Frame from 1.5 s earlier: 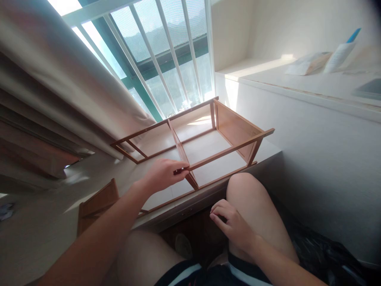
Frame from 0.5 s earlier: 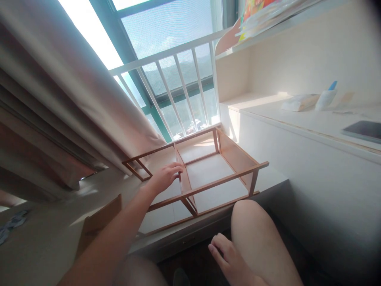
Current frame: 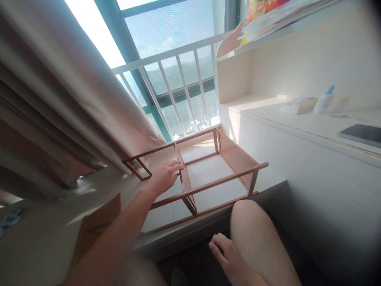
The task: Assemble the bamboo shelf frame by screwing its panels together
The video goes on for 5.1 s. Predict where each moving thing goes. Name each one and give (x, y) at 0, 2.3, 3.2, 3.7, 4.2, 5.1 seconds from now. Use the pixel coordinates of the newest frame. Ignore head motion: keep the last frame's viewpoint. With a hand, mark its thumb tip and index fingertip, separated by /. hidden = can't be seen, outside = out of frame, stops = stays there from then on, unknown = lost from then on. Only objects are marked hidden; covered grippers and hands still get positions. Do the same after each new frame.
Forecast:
bamboo shelf frame: (189, 176) (192, 181) (184, 183) (182, 183) (182, 182) (181, 179)
left hand: (180, 174)/(184, 171) (177, 204)/(178, 203) (153, 188)/(154, 175) (162, 207)/(158, 196) (159, 210)/(155, 197) (142, 185)/(140, 175)
right hand: (211, 243)/(216, 256) (260, 190)/(268, 202) (210, 230)/(213, 243) (243, 212)/(247, 219) (254, 174)/(246, 179) (224, 233)/(222, 240)

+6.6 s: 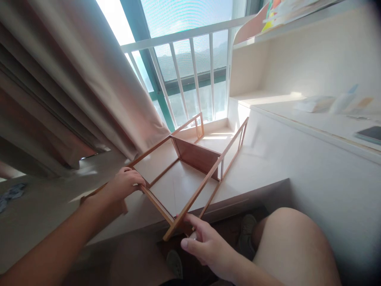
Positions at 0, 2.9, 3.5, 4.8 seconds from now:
bamboo shelf frame: (190, 160) (193, 148) (195, 150) (199, 152)
small screw: hidden (311, 96) (213, 159) (216, 172)
left hand: (142, 185)/(145, 188) (180, 178)/(177, 172) (200, 151)/(202, 149) (206, 151)/(205, 148)
right hand: (181, 244)/(178, 219) (310, 101)/(310, 103) (219, 158)/(219, 157) (218, 172)/(217, 171)

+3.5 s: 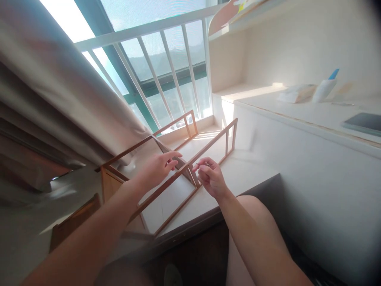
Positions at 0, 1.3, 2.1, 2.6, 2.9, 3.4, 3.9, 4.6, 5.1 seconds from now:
bamboo shelf frame: (173, 160) (178, 162) (174, 164) (176, 170) (176, 168) stops
small screw: (194, 168) (202, 180) (203, 199) (203, 206) (202, 203) (202, 202) (202, 199) (202, 205) (203, 204)
left hand: (178, 162)/(182, 158) (185, 160)/(186, 155) (196, 196)/(198, 190) (196, 206)/(198, 199) (197, 205)/(192, 190) (193, 193)/(187, 183) (190, 187)/(184, 177) (194, 201)/(191, 195) (191, 197)/(184, 183)
right hand: (201, 167)/(201, 165) (205, 180)/(204, 179) (208, 201)/(204, 203) (207, 207)/(203, 208) (206, 206)/(202, 207) (205, 205)/(203, 207) (204, 201)/(204, 193) (204, 207)/(203, 200) (203, 204)/(203, 201)

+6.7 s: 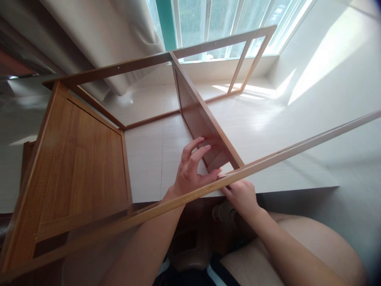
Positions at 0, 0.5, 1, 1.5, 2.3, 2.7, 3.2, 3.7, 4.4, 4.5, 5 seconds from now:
bamboo shelf frame: (200, 119) (200, 124) (202, 120) (202, 117) (203, 118) (204, 119) (201, 119) (195, 121) (201, 136) (202, 139) (203, 149)
left hand: (220, 171)/(210, 149) (222, 177)/(209, 153) (215, 172)/(206, 173) (216, 171)/(208, 176) (215, 172)/(207, 177) (216, 173)/(206, 178) (206, 157)/(205, 132) (236, 190)/(232, 135) (274, 255)/(254, 172) (280, 263)/(257, 180) (278, 258)/(256, 186)
right hand: (220, 182)/(218, 181) (216, 187)/(220, 185) (216, 184)/(217, 186) (216, 182)/(218, 178) (218, 184)/(219, 184) (219, 183)/(219, 178) (218, 183)/(216, 175) (217, 182)/(215, 175) (222, 203)/(219, 195) (222, 206)/(219, 196) (222, 208)/(220, 195)

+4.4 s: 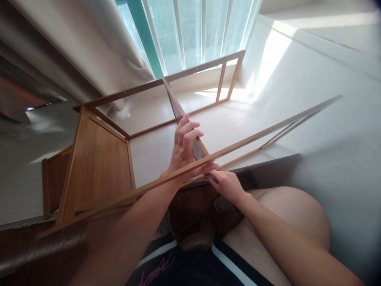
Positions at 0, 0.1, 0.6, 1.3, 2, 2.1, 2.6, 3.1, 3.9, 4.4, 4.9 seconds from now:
bamboo shelf frame: (182, 127) (182, 129) (183, 134) (177, 142) (183, 144) (184, 142) (190, 140) (189, 141) stops
left hand: (219, 176)/(205, 135) (222, 178)/(206, 138) (220, 175)/(206, 142) stops
right hand: (209, 178)/(207, 174) (209, 181)/(207, 175) (210, 183)/(208, 174) (218, 195)/(220, 199) (213, 196)/(215, 197) (213, 196)/(215, 198) (211, 194)/(213, 198) (210, 193)/(213, 197) (210, 194)/(212, 199) (211, 192)/(212, 196) (211, 192)/(211, 196)

